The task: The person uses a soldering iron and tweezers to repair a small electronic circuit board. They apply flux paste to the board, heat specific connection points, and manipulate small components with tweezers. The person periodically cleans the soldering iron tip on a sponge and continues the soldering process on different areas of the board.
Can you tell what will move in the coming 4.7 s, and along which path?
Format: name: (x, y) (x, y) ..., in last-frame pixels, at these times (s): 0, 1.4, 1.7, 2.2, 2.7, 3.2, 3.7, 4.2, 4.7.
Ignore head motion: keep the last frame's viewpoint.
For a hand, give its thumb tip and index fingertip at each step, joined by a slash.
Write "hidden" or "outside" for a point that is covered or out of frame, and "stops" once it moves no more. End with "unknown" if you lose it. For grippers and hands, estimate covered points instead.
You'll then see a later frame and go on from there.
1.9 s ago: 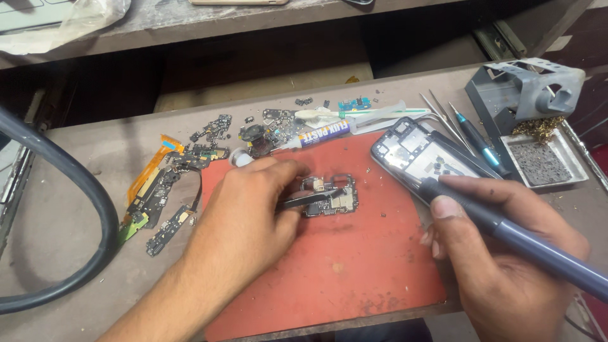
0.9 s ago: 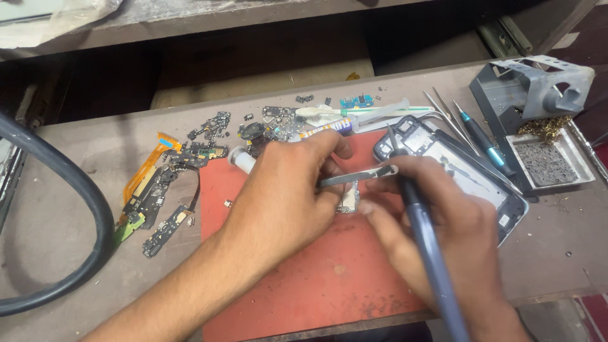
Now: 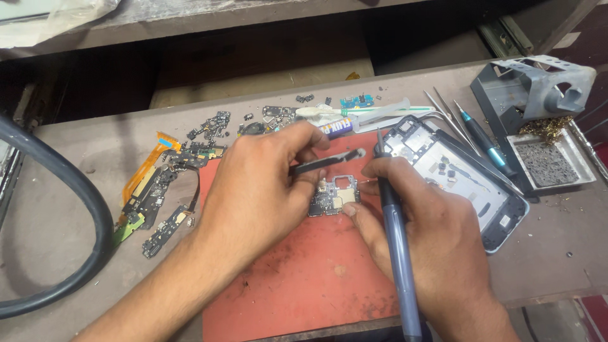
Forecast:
blue soldering iron: (397, 237) (462, 240) (461, 231) (446, 209) (461, 212) (507, 220) (504, 224) (505, 222) (510, 223)
black tweezers: (313, 165) (367, 166) (352, 150) (317, 193) (311, 188) (287, 123) (284, 147) (321, 157) (317, 145)
small phone circuit board: (333, 196) hidden (374, 188) (356, 191) (338, 190) (347, 189) stops
left hand: (315, 170)/(322, 147) (385, 181)/(374, 143) (378, 157)/(364, 138) (318, 213)/(339, 162) (315, 217)/(311, 173) (278, 163)/(298, 138) (318, 176)/(305, 166) (352, 173)/(342, 159) (342, 164)/(323, 174)
right hand: (353, 206)/(371, 174) (395, 208)/(420, 167) (385, 192)/(409, 153) (376, 176)/(387, 145) (407, 169)/(419, 132) (447, 171)/(459, 141) (446, 180)/(448, 130) (452, 180)/(454, 136) (449, 181)/(448, 150)

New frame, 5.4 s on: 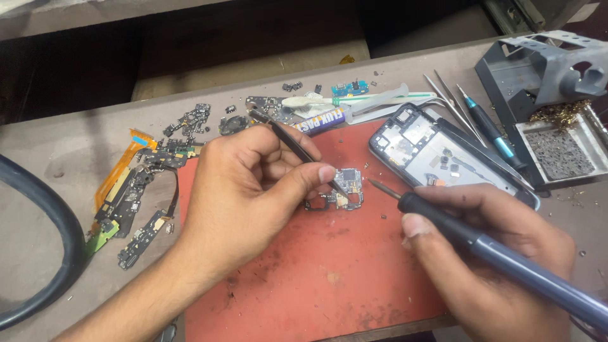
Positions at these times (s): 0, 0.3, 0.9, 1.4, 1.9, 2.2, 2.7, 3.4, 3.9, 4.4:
blue soldering iron: (494, 252) (491, 255) (485, 259) (483, 263) (475, 266) (474, 267) (473, 271) (479, 267) (491, 261) (508, 252)
right hand: (417, 221)/(419, 198) (413, 227)/(420, 203) (411, 239)/(416, 210) (407, 232)/(420, 205) (400, 235)/(412, 206) (400, 234)/(411, 205) (398, 237)/(408, 209) (403, 233)/(418, 205) (415, 229)/(429, 188) (434, 220)/(443, 179)

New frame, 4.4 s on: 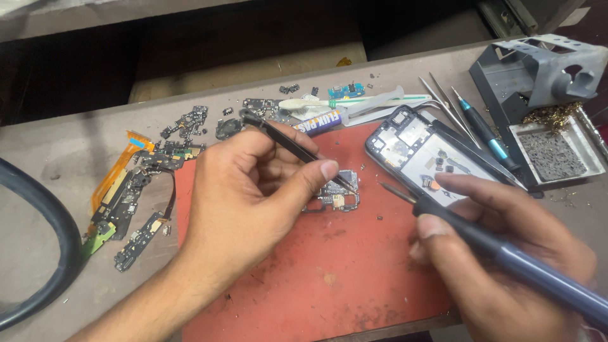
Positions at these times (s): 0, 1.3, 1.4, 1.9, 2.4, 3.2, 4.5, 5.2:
blue soldering iron: (508, 256) outside outside outside outside outside outside (581, 214)
black tweezers: (297, 150) (567, 37) (565, 35) (560, 38) (568, 33) (572, 34) (552, 22) (321, 112)
left hand: (323, 164)/(318, 157) (551, 65)/(554, 46) (550, 65)/(551, 47) (543, 66)/(551, 54) (547, 65)/(550, 49) (554, 66)/(548, 50) (556, 45)/(574, 14) (322, 128)/(328, 102)
right hand: (433, 224)/(443, 183) (584, 119)/(606, 98) (584, 117)/(593, 100) (588, 109)/outside (576, 115)/(590, 105) (593, 127)/outside outside (541, 182)/(513, 168)

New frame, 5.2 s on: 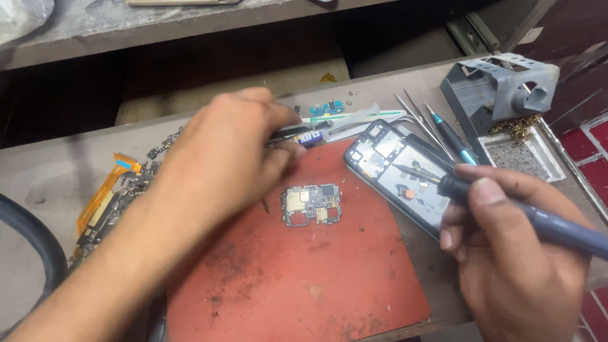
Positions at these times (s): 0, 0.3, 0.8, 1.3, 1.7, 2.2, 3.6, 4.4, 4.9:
blue soldering iron: (527, 217) (518, 245) (522, 250) (523, 253) (523, 253) (515, 251) (482, 262) (481, 262) (485, 252)
black tweezers: (288, 131) (312, 139) (245, 123) (241, 155) (244, 170) (262, 155) (271, 131) (269, 33) (261, 159)
flux paste syringe: (311, 137) (314, 128) (284, 101) (288, 123) (296, 129) (302, 135) (286, 91) (324, 134) (324, 134)
left hand: (289, 146)/(294, 121) (295, 141)/(298, 117) (279, 117)/outside (282, 141)/outside (286, 151)/outside (302, 148)/(236, 35) (285, 108)/outside (275, 70)/(283, 56) (283, 168)/(284, 152)
right hand: (490, 189)/(468, 176) (457, 206)/(446, 188) (460, 210)/(450, 193) (466, 212)/(452, 196) (469, 213)/(454, 196) (457, 212)/(447, 195) (403, 225)/(412, 203) (407, 223)/(412, 199) (412, 214)/(415, 189)

